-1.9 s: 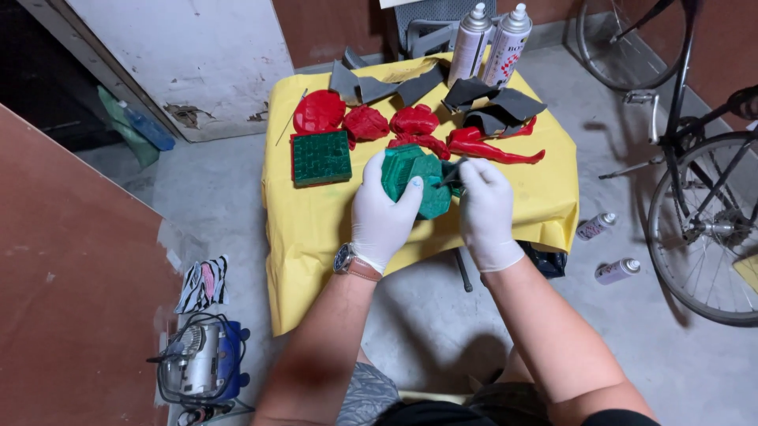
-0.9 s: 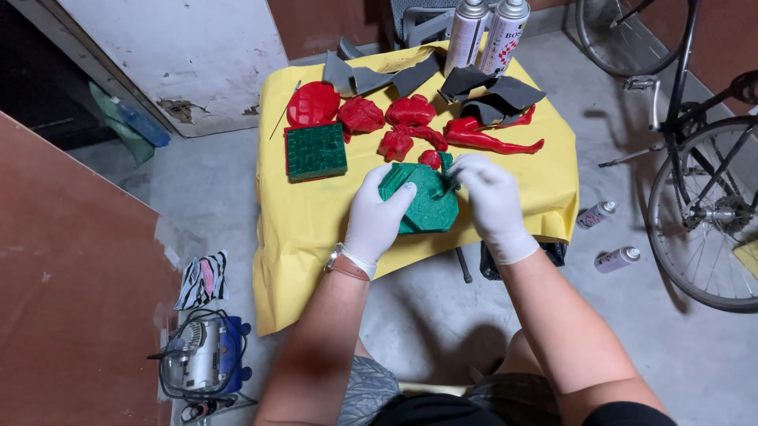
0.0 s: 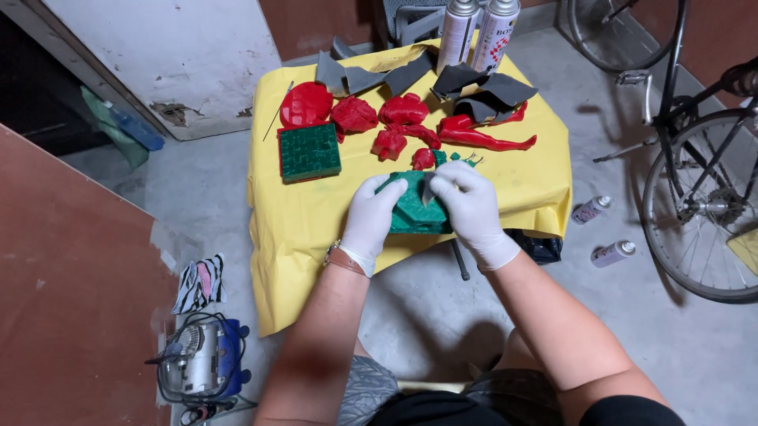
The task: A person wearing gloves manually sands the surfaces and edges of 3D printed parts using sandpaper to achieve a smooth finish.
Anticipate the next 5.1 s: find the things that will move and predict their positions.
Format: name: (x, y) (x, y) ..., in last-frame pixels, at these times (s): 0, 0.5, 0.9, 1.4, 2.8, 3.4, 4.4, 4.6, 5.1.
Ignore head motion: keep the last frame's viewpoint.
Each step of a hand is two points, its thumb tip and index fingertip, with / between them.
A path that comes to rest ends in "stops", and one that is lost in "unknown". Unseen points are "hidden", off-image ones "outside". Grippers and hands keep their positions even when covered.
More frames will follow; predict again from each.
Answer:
green octagonal 3D printed base: (418, 202) (424, 209) (415, 202) (398, 182) (395, 202) (395, 197) (400, 190) (399, 191) (356, 187)
small folded gray sandpaper piece: (429, 191) (453, 172) (440, 194) (432, 158) (392, 161) stops
left hand: (414, 179)/(402, 175) (414, 184)/(404, 179) (414, 187)/(389, 171) (395, 188)/(362, 157) (405, 210)/(364, 185) (405, 215)/(362, 187) (414, 231)/(371, 196) (412, 231)/(370, 197) (361, 217)/(331, 189)
right hand: (426, 181)/(426, 182) (452, 165)/(447, 171) (430, 196)/(432, 185) (433, 162)/(429, 152) (429, 196)/(426, 193) (434, 195)/(429, 195) (453, 197)/(449, 207) (441, 202)/(445, 169) (445, 184)/(440, 163)

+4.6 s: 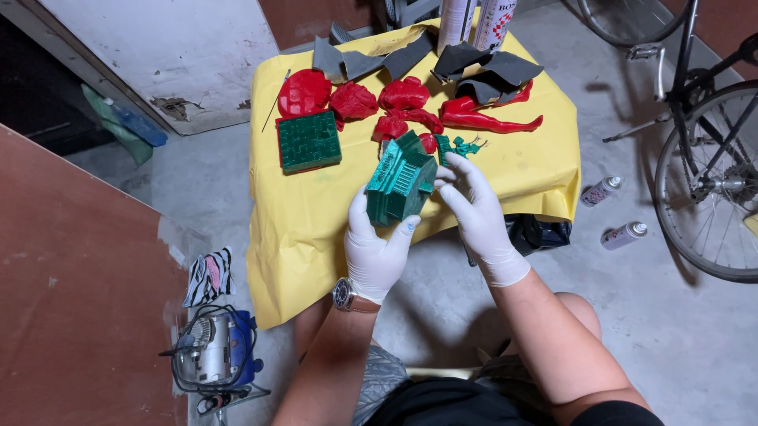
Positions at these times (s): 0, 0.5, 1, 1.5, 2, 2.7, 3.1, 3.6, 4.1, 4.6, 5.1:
green octagonal 3D printed base: (400, 180) (357, 176) (371, 183) (388, 192) (399, 196) (413, 212) (418, 219) (422, 229) (425, 227) (425, 226) (418, 227)
small folded gray sandpaper piece: (385, 147) (385, 147) (377, 129) (457, 169) (470, 175) (479, 178) (479, 181) (417, 196) (426, 187) (429, 185) hidden
left hand: (415, 220)/(371, 186) (363, 207)/(331, 180) (369, 209)/(347, 180) (387, 221)/(366, 191) (394, 226)/(371, 188) (406, 237)/(385, 194) (425, 244)/(404, 198) (433, 251)/(413, 207) stops
right hand: (445, 189)/(447, 155) (448, 170)/(443, 148) (417, 140)/(419, 139) (495, 173)/(503, 175) (507, 175)/(510, 158) (513, 185)/(512, 163) (505, 189)/(503, 165) (449, 220)/(436, 197) (456, 210)/(439, 190) (458, 218)/(438, 190) (449, 227)/(428, 197)

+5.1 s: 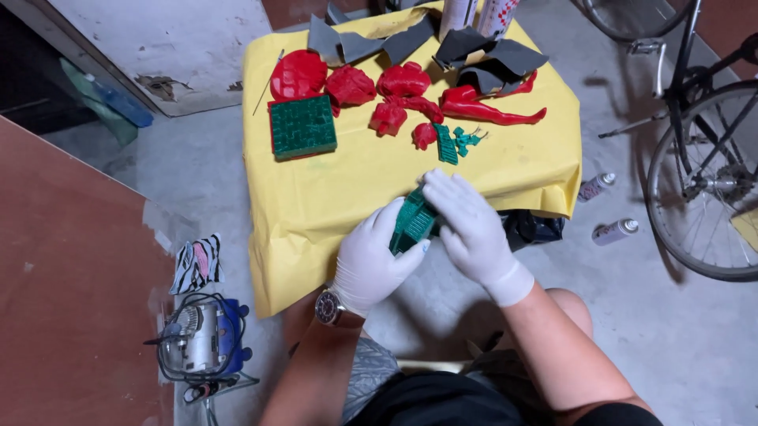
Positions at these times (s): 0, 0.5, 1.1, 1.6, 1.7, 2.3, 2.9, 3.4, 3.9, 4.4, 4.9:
green octagonal 3D printed base: (412, 220) (416, 216) (428, 213) (434, 221) (435, 221) (439, 222) (433, 221) (431, 220) (428, 222) (432, 218) (438, 216)
small folded gray sandpaper piece: hidden hidden (384, 267) (374, 280) (376, 280) (393, 263) (501, 192) (486, 194) (474, 195) (460, 207) (486, 181)
left hand: (430, 243)/(406, 198) (422, 243)/(403, 197) (408, 241)/(407, 208) (408, 241)/(416, 217) (409, 240)/(417, 217) (411, 246)/(409, 220) (424, 258)/(404, 210) (424, 258)/(402, 209) (432, 257)/(412, 208) (437, 255)/(425, 216) (431, 250)/(420, 219)
right hand: (445, 221)/(424, 189) (453, 202)/(430, 175) (402, 298)/(375, 280) (387, 304)/(365, 290) (388, 305)/(362, 291) (421, 307)/(393, 282) (507, 217)/(506, 193) (496, 219)/(492, 195) (486, 217)/(481, 193) (465, 222)/(460, 194) (497, 211)/(487, 185)

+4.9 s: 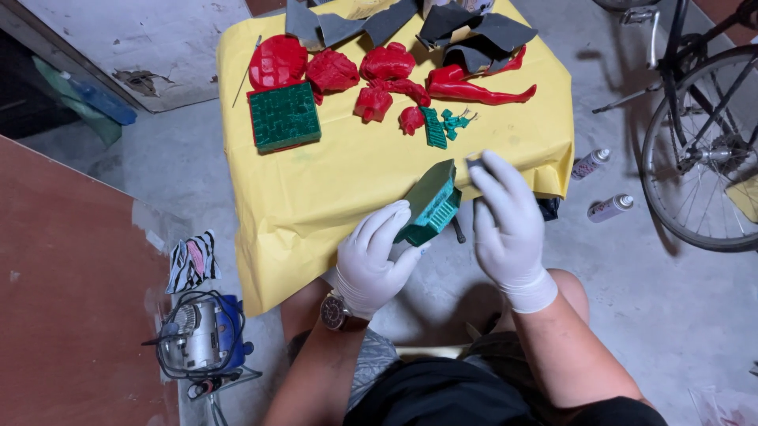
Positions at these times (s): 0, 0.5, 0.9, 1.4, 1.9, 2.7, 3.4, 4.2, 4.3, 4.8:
green octagonal 3D printed base: (428, 204) (435, 202) (432, 204) (430, 207) (427, 241) (404, 245) (392, 205) (403, 210) (408, 208) (410, 210)
small folded gray sandpaper piece: (475, 166) (487, 203) (484, 203) (475, 197) (460, 180) (444, 211) (432, 234) (439, 213) (423, 211) (427, 204)
left hand: (422, 239)/(409, 208) (413, 235)/(410, 222) (415, 238)/(410, 222) (422, 243)/(411, 212) (410, 251)/(395, 203) (372, 222)/(380, 199) (357, 194)/(354, 192) (390, 196)/(384, 188) (391, 194)/(386, 187) (395, 197)/(390, 190)
right hand: (487, 196)/(476, 170) (503, 223)/(499, 193) (500, 223)/(495, 194) (495, 213)/(490, 185) (480, 205)/(466, 186) (490, 223)/(463, 210) (458, 269)/(435, 246) (454, 231)/(439, 202) (437, 245)/(418, 223) (442, 242)/(423, 217)

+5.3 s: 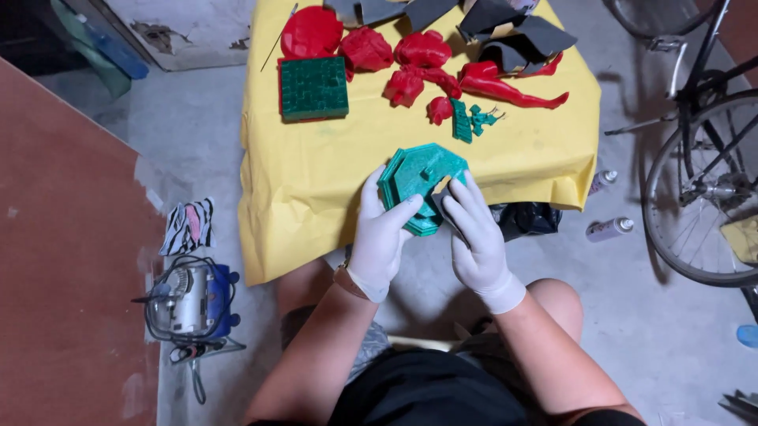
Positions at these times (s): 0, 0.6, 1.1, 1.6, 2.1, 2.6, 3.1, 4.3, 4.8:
green octagonal 3D printed base: (422, 187) (422, 196) (383, 157) (383, 156) (404, 156) (400, 139) (325, 144) stops
small folded gray sandpaper piece: (442, 193) (448, 179) (474, 184) (474, 213) (474, 247) (468, 246) stops
green square brick-textured block: (314, 88) (314, 88) (314, 88) (314, 88) (314, 88) (314, 88) (314, 88) (312, 76) (326, 54)
left hand: (425, 191)/(385, 162) (389, 174)/(406, 174) (356, 170)/(359, 154) (368, 186)/(370, 179) (399, 182)/(377, 124) (390, 170)/(379, 99) (324, 161)/(310, 121) (298, 74)/(277, 68) (307, 53)/(278, 27)
right hand: (459, 225)/(445, 198) (463, 213)/(450, 190) (486, 205)/(479, 173) (481, 227)/(480, 202) (479, 254)/(473, 240) (476, 249)/(472, 246) (476, 247)/(471, 244) (471, 246)/(472, 249) (469, 247)/(470, 249)

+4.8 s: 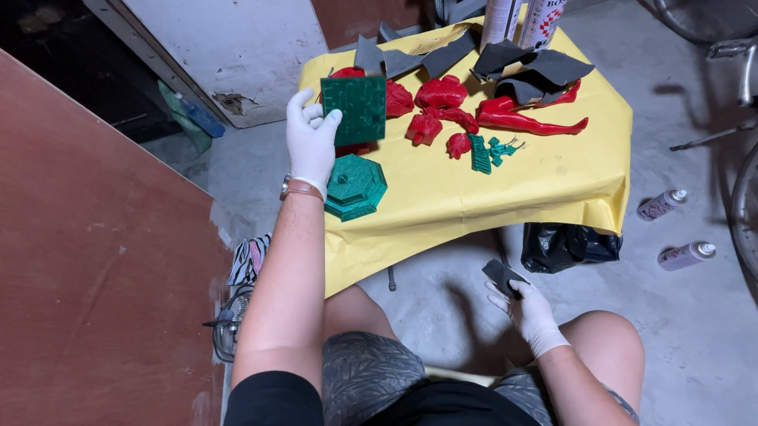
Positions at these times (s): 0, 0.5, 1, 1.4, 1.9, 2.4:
small folded gray sandpaper piece: (505, 278) (536, 277) (475, 263) (480, 272) (467, 265) (456, 255)
green square brick-textured block: (353, 110) (434, 254) (447, 272) (445, 278) (439, 275) (420, 238)
left hand: (337, 112)/(314, 94) (409, 233)/(414, 224) (443, 253)/(437, 239) (443, 260)/(425, 243) (433, 259)/(426, 245) (408, 233)/(405, 212)
right hand: (509, 278)/(511, 279) (541, 286)/(534, 261) (492, 300)/(473, 270) (490, 282)/(473, 248) (484, 291)/(462, 256) (479, 273)/(452, 246)

